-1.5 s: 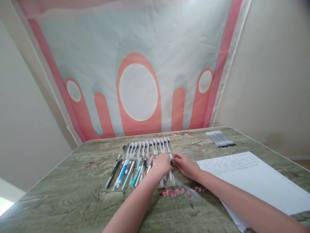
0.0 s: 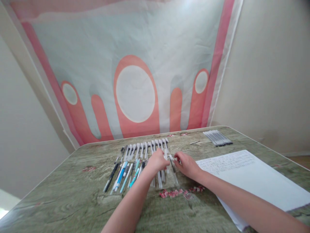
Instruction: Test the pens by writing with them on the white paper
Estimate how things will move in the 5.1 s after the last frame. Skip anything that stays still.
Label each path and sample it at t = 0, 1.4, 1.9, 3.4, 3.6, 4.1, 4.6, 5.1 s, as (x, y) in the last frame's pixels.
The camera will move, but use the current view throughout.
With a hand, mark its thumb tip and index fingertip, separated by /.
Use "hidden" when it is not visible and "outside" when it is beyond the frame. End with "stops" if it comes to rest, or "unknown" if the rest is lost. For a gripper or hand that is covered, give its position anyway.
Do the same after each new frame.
translucent gel pen: (167, 162) (153, 144) (160, 146) (167, 151) stops
black ink refill: (173, 166) (173, 156) (173, 154) hidden hidden hidden hidden hidden
left hand: (166, 163)/(163, 154) (158, 144)/(157, 144) (164, 146)/(164, 147) (167, 149)/(167, 150) stops
right hand: (176, 162)/(175, 159) (184, 163)/(180, 164) (183, 159)/(177, 157) (178, 153)/(176, 152) stops

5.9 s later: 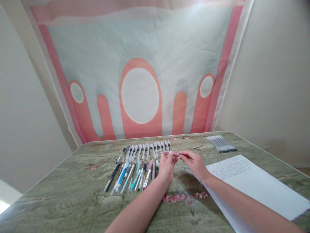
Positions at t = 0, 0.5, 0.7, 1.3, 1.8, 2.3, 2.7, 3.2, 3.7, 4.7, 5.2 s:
translucent gel pen: (170, 153) (169, 153) (170, 153) (171, 153) (170, 153) (170, 153) (171, 153) (171, 153) (171, 153) (195, 148) (208, 153)
left hand: (172, 152)/(171, 154) (173, 152)/(171, 153) (173, 152)/(172, 153) (172, 152)/(171, 154) (172, 152)/(171, 153) (174, 152)/(172, 153) (174, 152)/(173, 154) (175, 153)/(173, 154) (174, 153)/(173, 153) (205, 177)/(208, 179) (214, 201)/(215, 193)
right hand: (182, 157)/(179, 155) (183, 156)/(180, 155) (183, 156)/(181, 155) (182, 158)/(180, 157) (183, 155)/(181, 157) (183, 155)/(182, 156) (184, 154)/(184, 159) (183, 154)/(183, 160) (183, 154)/(184, 161) (192, 147)/(186, 144) (205, 152)/(205, 154)

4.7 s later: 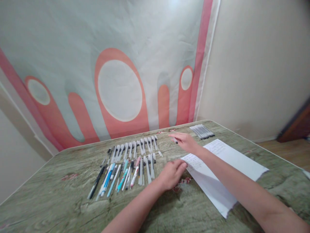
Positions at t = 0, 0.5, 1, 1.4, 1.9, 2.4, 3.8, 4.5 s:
translucent gel pen: (177, 140) (189, 143) (206, 152) stops
left hand: (185, 166)/(189, 167) (195, 185)/(196, 178) (191, 179)/(193, 175) (191, 178)/(192, 175) (190, 177)/(192, 175) (190, 176)/(192, 174) (189, 176)/(192, 174) (188, 176)/(189, 172)
right hand: (174, 140)/(169, 138) (186, 142)/(187, 145) (198, 154)/(199, 156) (199, 154)/(201, 157) (199, 154)/(202, 157) (199, 155)/(201, 157) (199, 155)/(201, 157) (197, 152)/(196, 153)

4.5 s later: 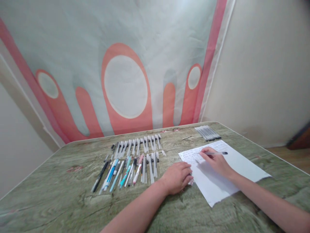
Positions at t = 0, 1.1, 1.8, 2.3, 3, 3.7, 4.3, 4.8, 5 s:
translucent gel pen: (213, 153) (186, 149) (186, 151) (186, 152) (185, 154) (184, 155) (184, 155) (189, 153) (191, 150)
small translucent pen cap: (164, 153) (164, 153) (175, 153) stops
left hand: (192, 177)/(193, 173) (163, 154)/(163, 152) (176, 152)/(172, 151) (176, 153)/(172, 152) (177, 153)/(170, 148) (176, 154)/(171, 147) (176, 152)/(177, 155) (172, 149)/(173, 153) (172, 149)/(172, 152)
right hand: (202, 154)/(201, 155) (180, 148)/(177, 149) (180, 152)/(178, 147) (180, 155)/(178, 148) (180, 156)/(176, 150) (180, 156)/(177, 151) (180, 154)/(178, 149) (182, 152)/(179, 147) (183, 149)/(181, 146)

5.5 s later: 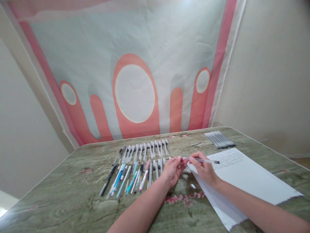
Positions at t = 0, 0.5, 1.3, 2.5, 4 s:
translucent gel pen: (202, 161) (202, 161) (201, 161) (199, 161) (187, 159)
small translucent pen cap: (185, 159) (184, 159) (184, 159) (175, 159) (176, 161)
left hand: (180, 157)/(181, 159) (181, 157)/(182, 160) (182, 158)/(181, 161) (175, 161)/(176, 159) (184, 162)/(184, 159)
right hand: (192, 158)/(192, 160) (191, 159)/(192, 160) (191, 160)/(192, 161) (190, 158)/(189, 160) (199, 150)/(193, 158)

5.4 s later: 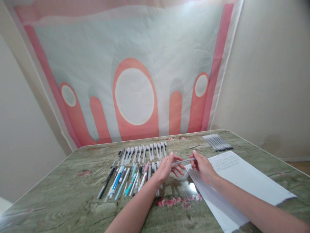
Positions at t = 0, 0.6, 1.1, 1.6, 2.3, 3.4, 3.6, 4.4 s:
translucent gel pen: (183, 162) (183, 165) (181, 155) (177, 161) (177, 162) (179, 162) (179, 157) (205, 141)
left hand: (172, 153)/(183, 161) (170, 152)/(184, 167) (171, 152)/(174, 152) (168, 152)/(172, 153) (168, 151)/(171, 153) (171, 153)/(176, 155) (176, 156)/(181, 155) (194, 181)/(195, 173)
right hand: (196, 152)/(191, 158) (195, 153)/(190, 160) (193, 153)/(188, 157) (183, 170)/(179, 168) (184, 170)/(178, 164) (183, 170)/(178, 163) (185, 165)/(180, 160) (209, 144)/(210, 144)

